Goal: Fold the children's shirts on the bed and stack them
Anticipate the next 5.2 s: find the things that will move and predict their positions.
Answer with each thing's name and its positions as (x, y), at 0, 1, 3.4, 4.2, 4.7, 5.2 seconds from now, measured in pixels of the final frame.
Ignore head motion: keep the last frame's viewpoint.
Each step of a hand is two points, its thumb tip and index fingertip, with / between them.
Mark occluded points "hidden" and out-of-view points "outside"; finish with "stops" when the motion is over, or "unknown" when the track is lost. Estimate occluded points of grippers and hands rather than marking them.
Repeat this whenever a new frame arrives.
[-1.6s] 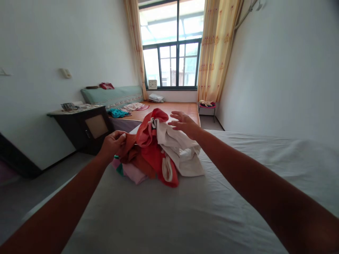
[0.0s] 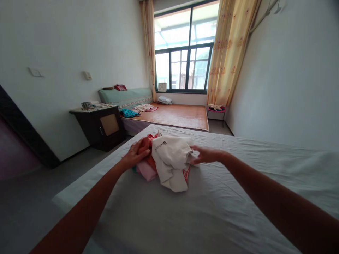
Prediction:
white cartoon-print T-shirt: (172, 159) (169, 149) (142, 139) (191, 153) (187, 140) (248, 158)
coral-red lettered T-shirt: (151, 154) (184, 171) (190, 127) (158, 152) (150, 140) (154, 144)
right hand: (193, 163)/(187, 148) (181, 150)/(183, 152) (209, 87)/(213, 85) (197, 150)/(195, 141) (217, 127)/(211, 127) (278, 151)/(279, 146)

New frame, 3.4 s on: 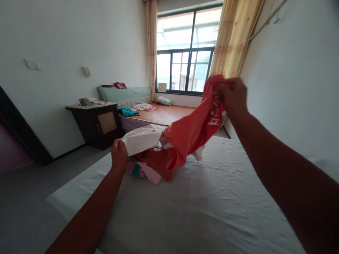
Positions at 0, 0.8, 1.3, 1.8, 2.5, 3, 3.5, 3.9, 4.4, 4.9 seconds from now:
white cartoon-print T-shirt: (144, 139) (192, 154) (189, 141) (248, 161) (268, 161) (239, 193) (236, 193) (245, 194) (244, 182) (254, 191)
coral-red lettered T-shirt: (195, 128) (160, 152) (151, 140) (155, 144) (160, 150) stops
left hand: (125, 142)/(128, 143) (151, 148)/(152, 137) (140, 132)/(145, 129) unknown
right hand: (215, 89)/(219, 88) (198, 151)/(196, 143) (219, 129)/(213, 129) (278, 155)/(279, 150) (332, 169)/(319, 170) (294, 181)/(288, 173) (329, 166)/(320, 160) (306, 180)/(296, 177) (303, 142)/(305, 139) (324, 207)/(306, 201)

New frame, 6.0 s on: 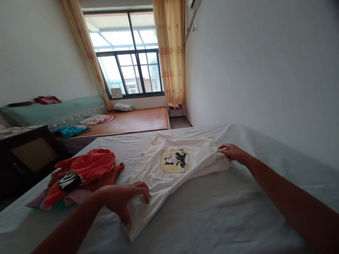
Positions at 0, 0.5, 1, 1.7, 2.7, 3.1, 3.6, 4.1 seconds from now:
white cartoon-print T-shirt: (177, 166) (177, 165) (183, 160) (182, 162) (184, 161) (185, 162) (179, 163) (184, 159)
left hand: (127, 234)/(147, 206) (139, 199)/(142, 198) (143, 162)/(145, 159) (143, 174)/(144, 163) (143, 161)/(143, 157) (138, 175)/(142, 168) (163, 187)/(172, 179) (148, 172)/(151, 164)
right hand: (217, 151)/(217, 151) (219, 156)/(216, 154) (220, 152)/(219, 149) (220, 160)/(216, 158) (225, 162)/(220, 157) (233, 167)/(231, 167) (211, 161)/(208, 155) (165, 157)/(162, 153)

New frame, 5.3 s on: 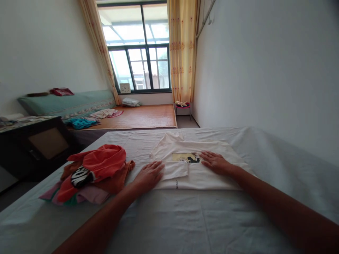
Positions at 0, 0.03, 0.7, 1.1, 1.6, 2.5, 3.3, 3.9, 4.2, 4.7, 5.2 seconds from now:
white cartoon-print T-shirt: (192, 166) (192, 166) (199, 169) (202, 167) (199, 170) (199, 172) (200, 171) stops
left hand: (162, 174)/(165, 166) (162, 174)/(165, 166) (168, 138)/(165, 135) (170, 129)/(167, 125) (161, 165)/(164, 160) (160, 171)/(164, 168) (156, 158)/(160, 154) (155, 155)/(159, 152) (157, 157)/(162, 154) (169, 163)/(170, 157) (168, 164)/(169, 157)
right hand: (203, 162)/(200, 155) (206, 160)/(203, 153) (222, 142)/(221, 140) (223, 136)/(225, 137) (244, 162)/(240, 162) (186, 174)/(177, 173) (187, 159)/(185, 151) (190, 166)/(187, 158) (191, 157)/(185, 156) (182, 165)/(182, 158) (237, 162)/(237, 158)

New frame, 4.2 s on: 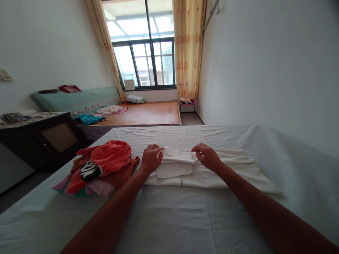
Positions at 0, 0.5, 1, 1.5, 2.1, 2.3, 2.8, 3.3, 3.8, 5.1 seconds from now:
white cartoon-print T-shirt: (206, 170) (207, 169) (207, 169) (206, 169) (196, 169) (191, 169) (191, 169) (173, 170) (166, 169) (220, 146)
left hand: (162, 154)/(166, 150) (173, 160)/(175, 154) (173, 161)/(174, 154) (172, 161)/(173, 155) (171, 161)/(172, 156) (171, 162)/(172, 156) (170, 162)/(173, 157) (163, 153)/(167, 152) (159, 158)/(159, 146) (160, 158)/(160, 153)
right hand: (197, 155)/(190, 153) (187, 162)/(187, 155) (244, 161)/(244, 157) (248, 163)/(256, 167) (224, 154)/(225, 148) (206, 160)/(207, 154) (219, 164)/(227, 165) (187, 153)/(185, 144) (175, 148)/(174, 146) (228, 142)/(227, 135)

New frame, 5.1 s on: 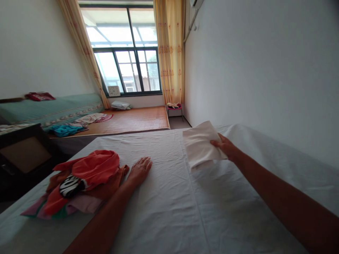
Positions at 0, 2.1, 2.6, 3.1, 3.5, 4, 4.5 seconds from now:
white cartoon-print T-shirt: (203, 145) (254, 154) stops
coral-red lettered T-shirt: (86, 174) (179, 157) (181, 156) (182, 156) (183, 159) (180, 158) (183, 154)
left hand: (150, 164)/(150, 159) (164, 144)/(165, 142) (155, 157)/(156, 159) (141, 142)/(139, 136) (164, 171)/(166, 165) (160, 164)/(163, 164) (158, 170)/(162, 170)
right hand: (210, 142)/(209, 135) (202, 142)/(199, 142) (202, 150)/(199, 147) (219, 133)/(217, 131) (204, 162)/(195, 151) (195, 158)/(190, 157) (206, 137)/(204, 141)

